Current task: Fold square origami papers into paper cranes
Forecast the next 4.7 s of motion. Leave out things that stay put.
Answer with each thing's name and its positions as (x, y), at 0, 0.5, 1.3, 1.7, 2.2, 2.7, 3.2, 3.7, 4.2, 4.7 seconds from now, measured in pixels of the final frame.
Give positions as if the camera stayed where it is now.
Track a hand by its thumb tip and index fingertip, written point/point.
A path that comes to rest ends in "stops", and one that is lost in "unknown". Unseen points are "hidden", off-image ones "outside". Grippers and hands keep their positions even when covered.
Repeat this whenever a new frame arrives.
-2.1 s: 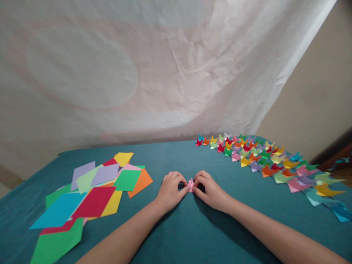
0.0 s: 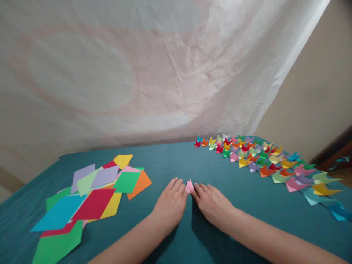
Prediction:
left hand: (186, 198)/(189, 192) (188, 198)/(190, 193) (188, 197)/(190, 191) (187, 195)/(186, 197) (186, 188)/(187, 185) (189, 192)/(189, 186) (188, 192)/(190, 188) (186, 189)/(188, 190) (187, 182)/(188, 180) (187, 181)/(188, 188)
right hand: (200, 198)/(192, 191) (198, 197)/(190, 190) (195, 194)/(189, 188) (195, 188)/(193, 186) (194, 186)/(194, 187) (194, 192)/(193, 190) (191, 191)/(189, 190) (191, 188)/(189, 190) (192, 178)/(190, 180) (189, 180)/(187, 181)

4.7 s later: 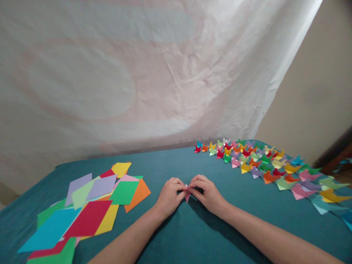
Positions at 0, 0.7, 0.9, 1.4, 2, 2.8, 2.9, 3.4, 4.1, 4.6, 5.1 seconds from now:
left hand: (188, 191)/(190, 198) (189, 189)/(190, 195) (189, 189)/(190, 194) (188, 189)/(188, 196) (189, 188)/(189, 191) stops
right hand: (190, 189)/(188, 191) (192, 186)/(191, 189) (191, 187)/(191, 190) (190, 189)/(190, 192) (193, 187)/(192, 191) (190, 189)/(191, 192) (190, 189)/(191, 194) (190, 187)/(190, 192) (191, 187)/(193, 193) stops

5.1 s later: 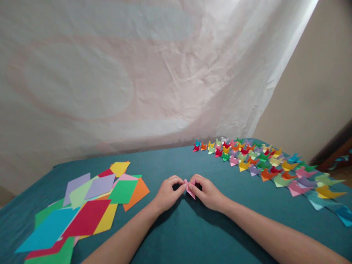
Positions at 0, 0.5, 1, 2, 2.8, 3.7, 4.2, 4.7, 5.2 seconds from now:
left hand: (187, 185)/(188, 188) (189, 187)/(188, 190) (186, 184)/(187, 187) (184, 189)/(185, 177) (187, 188)/(185, 179) (186, 187)/(185, 180) (183, 185)/(186, 180) (184, 191)/(187, 182) (182, 190)/(186, 180)
right hand: (190, 185)/(194, 193) (190, 185)/(194, 192) (190, 184)/(191, 188) (192, 180)/(191, 184) (190, 184)/(189, 188) (190, 185)/(192, 191) (192, 182)/(192, 184) (188, 189)/(187, 188) (187, 194)/(184, 183)

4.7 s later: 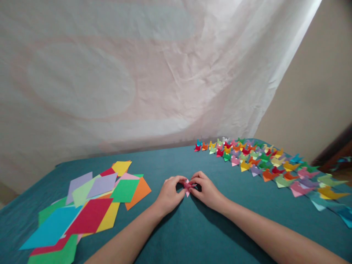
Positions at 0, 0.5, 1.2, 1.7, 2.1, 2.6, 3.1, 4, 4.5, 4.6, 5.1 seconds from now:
pink paper crane: (188, 187) (188, 186) (188, 187) (188, 187) (187, 187) (195, 170) (204, 152) stops
left hand: (186, 190)/(189, 182) (183, 189)/(187, 180) (177, 188)/(184, 176) (181, 188)/(187, 178) (187, 187)/(188, 179) (183, 184)/(185, 176) (181, 185)/(184, 177) (182, 187)/(186, 179) (177, 186)/(182, 180) (169, 186)/(172, 179) (133, 192)/(126, 194)
right hand: (190, 188)/(188, 187) (188, 194)/(186, 182) (194, 187)/(191, 180) (192, 188)/(191, 188) (192, 186)/(190, 186) (201, 170)/(199, 170) (208, 151)/(206, 152) (197, 186)/(193, 179) (194, 211)/(187, 212) stops

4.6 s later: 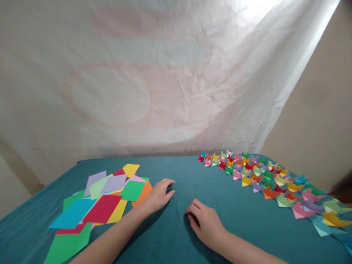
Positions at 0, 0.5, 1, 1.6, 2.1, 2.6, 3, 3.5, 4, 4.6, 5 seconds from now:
small green origami paper: (133, 191) (133, 191) (133, 191) (133, 191) (135, 190) (134, 191) (134, 190) (134, 190) (134, 189) (135, 190) (163, 193)
left hand: (173, 191)/(176, 184) (140, 192)/(134, 193) (139, 194)/(135, 198) (138, 193)/(136, 197) (138, 197)/(138, 195) (140, 197)/(137, 194) (138, 196)/(137, 192) (138, 195)/(137, 191) (138, 194)/(137, 195) (134, 194)/(131, 203) (157, 199)/(161, 200)
right hand: (193, 216)/(186, 216) (193, 216)/(187, 215) (193, 216)/(187, 215) (193, 216)/(187, 217) (193, 216)/(187, 217) (193, 216)/(187, 218) (194, 217)/(187, 218) (193, 217)/(188, 217) (194, 216)/(188, 217) (193, 217)/(187, 217) (195, 213)/(189, 198)

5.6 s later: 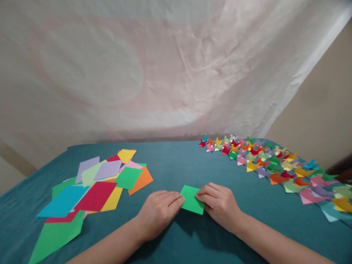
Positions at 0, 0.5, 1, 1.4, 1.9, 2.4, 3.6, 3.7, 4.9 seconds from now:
left hand: (181, 207)/(186, 202) (177, 204)/(179, 203) (179, 200)/(181, 201) (188, 226)/(194, 198) (189, 233)/(194, 200) (189, 231)/(194, 200) (188, 231)/(193, 199) stops
right hand: (201, 198)/(196, 202) (194, 212)/(196, 216) (196, 196)/(198, 204) (195, 197)/(198, 201) (196, 197)/(198, 199) (196, 196)/(194, 195) (200, 207)/(188, 199) (200, 207)/(188, 199) (197, 215)/(188, 204)

